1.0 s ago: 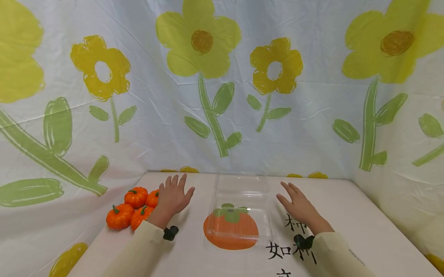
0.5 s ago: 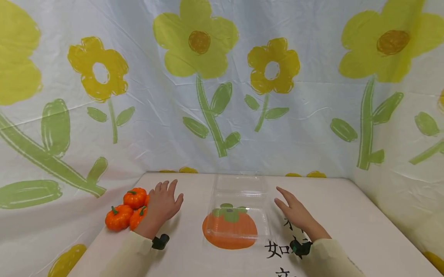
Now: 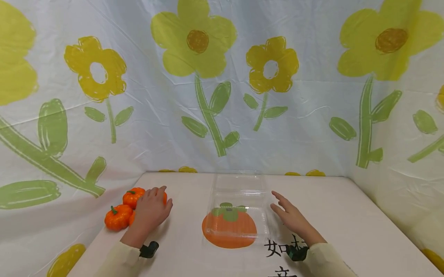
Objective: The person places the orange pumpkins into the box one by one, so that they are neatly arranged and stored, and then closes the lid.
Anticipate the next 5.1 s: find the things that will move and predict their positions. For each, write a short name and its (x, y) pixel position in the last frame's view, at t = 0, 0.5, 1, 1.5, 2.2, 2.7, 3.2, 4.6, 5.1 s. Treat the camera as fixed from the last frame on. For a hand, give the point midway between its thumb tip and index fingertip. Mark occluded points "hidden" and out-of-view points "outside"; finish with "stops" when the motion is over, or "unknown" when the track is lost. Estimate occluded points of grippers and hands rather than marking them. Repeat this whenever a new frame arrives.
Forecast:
small orange pumpkin: (138, 219) (138, 219) (138, 219) (145, 218) (147, 218) (152, 217) (161, 212) (193, 204) (205, 203)
left hand: (167, 195) (158, 200) (150, 206) (148, 212) (149, 220) (153, 219) (163, 213) (194, 203) (207, 203)

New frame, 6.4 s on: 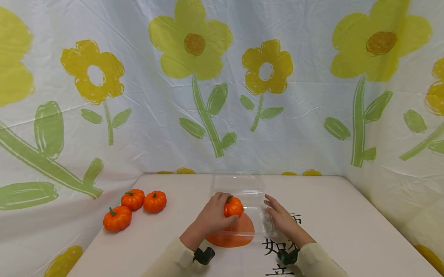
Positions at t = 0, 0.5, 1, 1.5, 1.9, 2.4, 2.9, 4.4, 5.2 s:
small orange pumpkin: (232, 208) (241, 212) (248, 217) (252, 220) (256, 222) stops
left hand: (235, 209) (244, 212) (250, 217) (256, 220) (259, 222) (261, 223) (262, 223) (226, 199) (194, 199)

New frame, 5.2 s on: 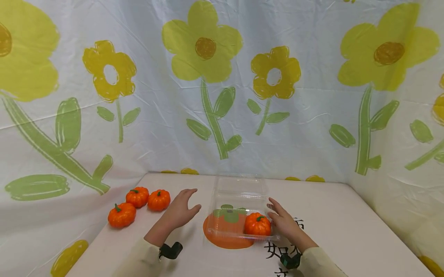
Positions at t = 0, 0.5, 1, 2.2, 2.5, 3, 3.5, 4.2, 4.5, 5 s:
small orange pumpkin: (121, 215) (121, 215) (121, 215) (121, 215) (121, 215) (127, 212) (126, 212) (130, 210) (136, 206) (144, 202)
left hand: (199, 199) (181, 200) (166, 201) (133, 202) (127, 203) (124, 209) (121, 211) (127, 208) (133, 204) (144, 201)

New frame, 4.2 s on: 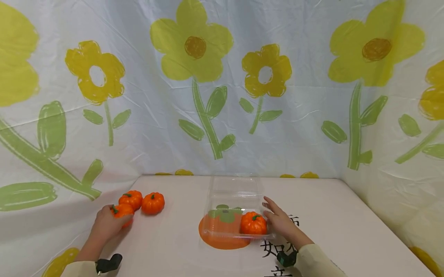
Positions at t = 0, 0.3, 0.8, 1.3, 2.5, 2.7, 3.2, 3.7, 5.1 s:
small orange pumpkin: (121, 215) (127, 211) (135, 207) (145, 205) (173, 205) (178, 204) (188, 204) (198, 204) (223, 212)
left hand: (120, 212) (125, 209) (136, 205) (145, 202) (175, 202) (179, 202) (190, 202) (201, 203) (226, 212)

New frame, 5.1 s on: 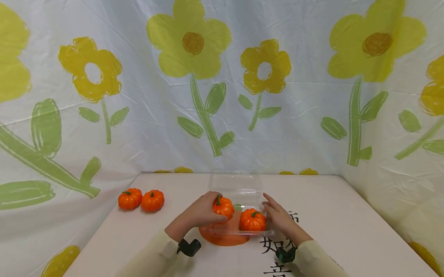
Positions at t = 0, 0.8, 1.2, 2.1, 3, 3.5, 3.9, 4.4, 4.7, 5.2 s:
small orange pumpkin: (222, 209) (226, 217) (227, 219) stops
left hand: (225, 210) (230, 219) (230, 221) (231, 222) (220, 203) (206, 196) (195, 191) (182, 190) (174, 188) (165, 190)

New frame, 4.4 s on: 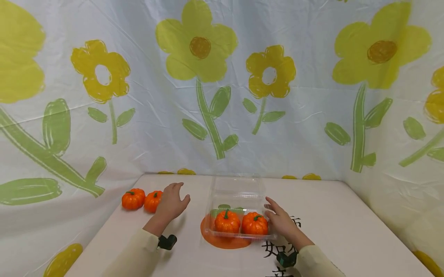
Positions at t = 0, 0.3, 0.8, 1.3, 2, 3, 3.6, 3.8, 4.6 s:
small orange pumpkin: (155, 202) (155, 202) (155, 202) (155, 202) (157, 200) (157, 201) (158, 201) (161, 201) (168, 196)
left hand: (186, 191) (178, 189) (168, 190) (161, 193) (157, 197) (156, 201) (158, 202) (161, 202) (170, 197)

